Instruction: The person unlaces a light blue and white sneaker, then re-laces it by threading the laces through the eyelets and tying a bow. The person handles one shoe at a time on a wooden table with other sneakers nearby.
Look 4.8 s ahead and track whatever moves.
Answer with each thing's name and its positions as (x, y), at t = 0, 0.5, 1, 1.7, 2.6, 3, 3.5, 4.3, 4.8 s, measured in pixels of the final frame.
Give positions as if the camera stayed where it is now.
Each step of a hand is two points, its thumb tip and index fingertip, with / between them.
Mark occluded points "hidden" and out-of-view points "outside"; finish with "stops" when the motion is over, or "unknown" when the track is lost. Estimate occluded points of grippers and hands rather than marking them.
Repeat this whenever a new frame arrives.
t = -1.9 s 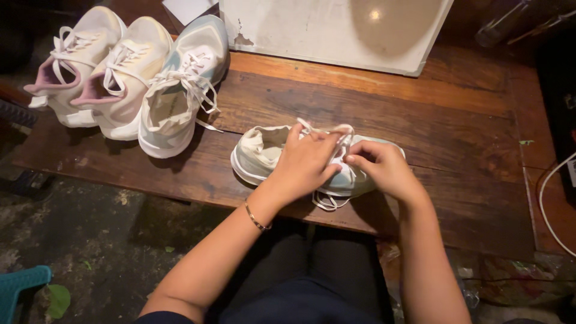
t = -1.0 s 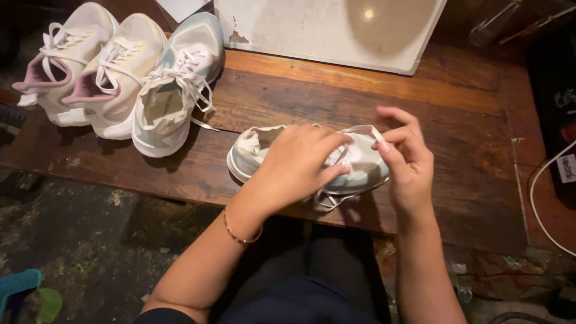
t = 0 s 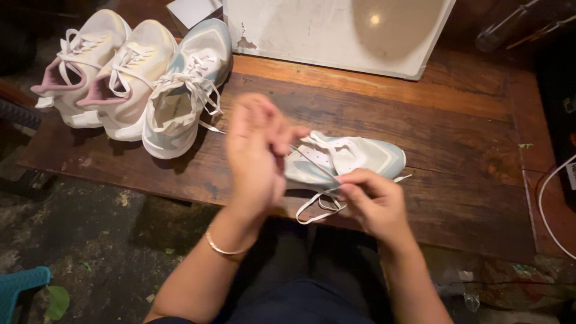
white shoelace: (326, 180) (345, 169) (333, 182) (333, 193) (299, 165) (333, 165) (313, 156) (284, 161) (340, 176)
left hand: (255, 104)/(273, 110) (366, 164)/(376, 156) (315, 141)/(338, 163) (337, 175)/(352, 161) (173, 94)/(210, 119) (332, 168)/(349, 146) (320, 154)/(325, 158) (185, 86)/(209, 124) (326, 131)/(348, 155)
right hand: (345, 186)/(339, 181) (350, 164)/(350, 150) (336, 204)/(347, 144) (328, 176)/(331, 170) (360, 182)/(356, 182) (332, 169)/(334, 159) (366, 164)/(351, 145) (339, 188)/(329, 190) (328, 159)/(332, 145)

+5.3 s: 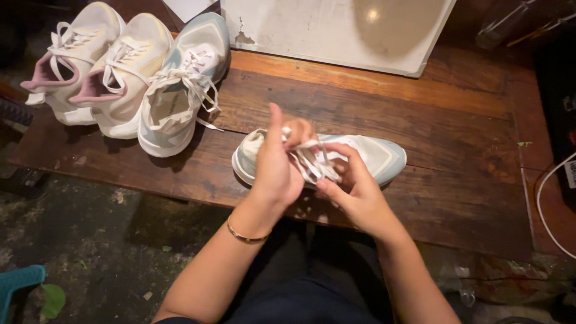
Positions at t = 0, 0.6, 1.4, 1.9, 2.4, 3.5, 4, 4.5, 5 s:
light blue and white sneaker: (322, 160) (322, 160) (322, 160) (322, 160) (322, 160) (395, 139) (442, 120) (476, 154) (476, 154)
white shoelace: (311, 162) (310, 170) (312, 171) (326, 166) (424, 155) (441, 158) hidden hidden hidden
light blue and white sneaker: (184, 86) (184, 86) (184, 86) (184, 86) (184, 86) (184, 86) (184, 86) (184, 86) (247, 104)
left hand: (265, 105)/(283, 148) (274, 108)/(304, 121) (259, 105)/(280, 130) (310, 130)/(329, 139) (382, 148)/(367, 116) (377, 208)/(356, 145) (446, 192)/(422, 134) (272, 140)/(258, 115) (241, 138)/(235, 127)
right hand: (319, 186)/(324, 148) (351, 179)/(345, 165) (324, 187)/(326, 178) (327, 174)/(333, 141) (421, 159)/(411, 159) (383, 173)/(404, 148) (449, 151)/(451, 129) (339, 174)/(339, 156) (308, 174)/(308, 154)

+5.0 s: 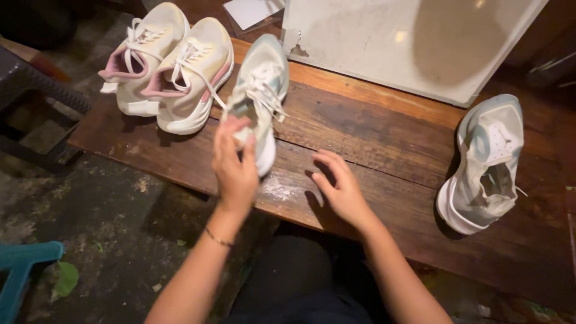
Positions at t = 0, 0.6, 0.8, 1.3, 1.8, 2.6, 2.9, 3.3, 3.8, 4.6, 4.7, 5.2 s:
light blue and white sneaker: (486, 162) (486, 162) (456, 137) (485, 136) stops
light blue and white sneaker: (257, 103) (323, 131) (322, 135) (323, 140) (318, 140) (320, 139) (320, 140) stops
white shoelace: (261, 92) (261, 92) (261, 92) (331, 135) (322, 136) (357, 140) (322, 132) (301, 138) (323, 135) (325, 132) (330, 132) (316, 135)
left hand: (250, 138)/(244, 127) (342, 199)/(336, 196) (328, 189)/(319, 181) (321, 151)/(317, 135) (295, 135)/(294, 134) (318, 136)/(310, 132) (275, 110)/(271, 100) (232, 113)/(194, 90) (312, 143)/(304, 139) (316, 146)/(320, 125) (327, 144)/(329, 127) (285, 125)/(285, 123)
right hand: (315, 176)/(316, 156) (355, 156)/(352, 142) (401, 147)/(420, 133) (434, 138)/(459, 133) (332, 158)/(335, 144) (428, 156)/(435, 149) (382, 151)/(392, 136) (333, 153)/(340, 138) (344, 151)/(350, 152) (339, 151)/(348, 150) (339, 152)/(347, 151) (346, 149)/(351, 158)

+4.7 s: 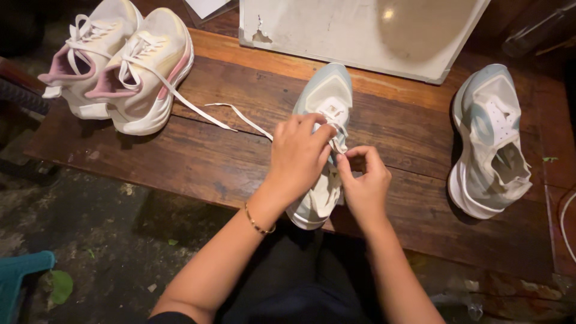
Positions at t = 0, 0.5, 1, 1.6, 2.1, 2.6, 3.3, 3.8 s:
light blue and white sneaker: (322, 146) (320, 147) (318, 147) (319, 147) (316, 148) (311, 149) (325, 160) (319, 161)
white shoelace: (333, 138) (319, 140) (313, 145) (319, 145) (328, 146) (320, 149) (302, 169) (313, 153)
left hand: (330, 148)/(332, 132) (287, 129)/(288, 127) (274, 148)/(276, 119) (290, 140)/(286, 140) (327, 159)/(322, 149) (324, 168)/(319, 166) (274, 128)/(245, 102) (300, 158)/(299, 152)
right hand: (342, 156)/(350, 156) (349, 154)/(354, 162) (348, 157)/(350, 158) (348, 158)/(349, 162) (344, 156)/(347, 158) (338, 165)/(340, 170) (363, 171)/(367, 161) (332, 186)/(339, 167)

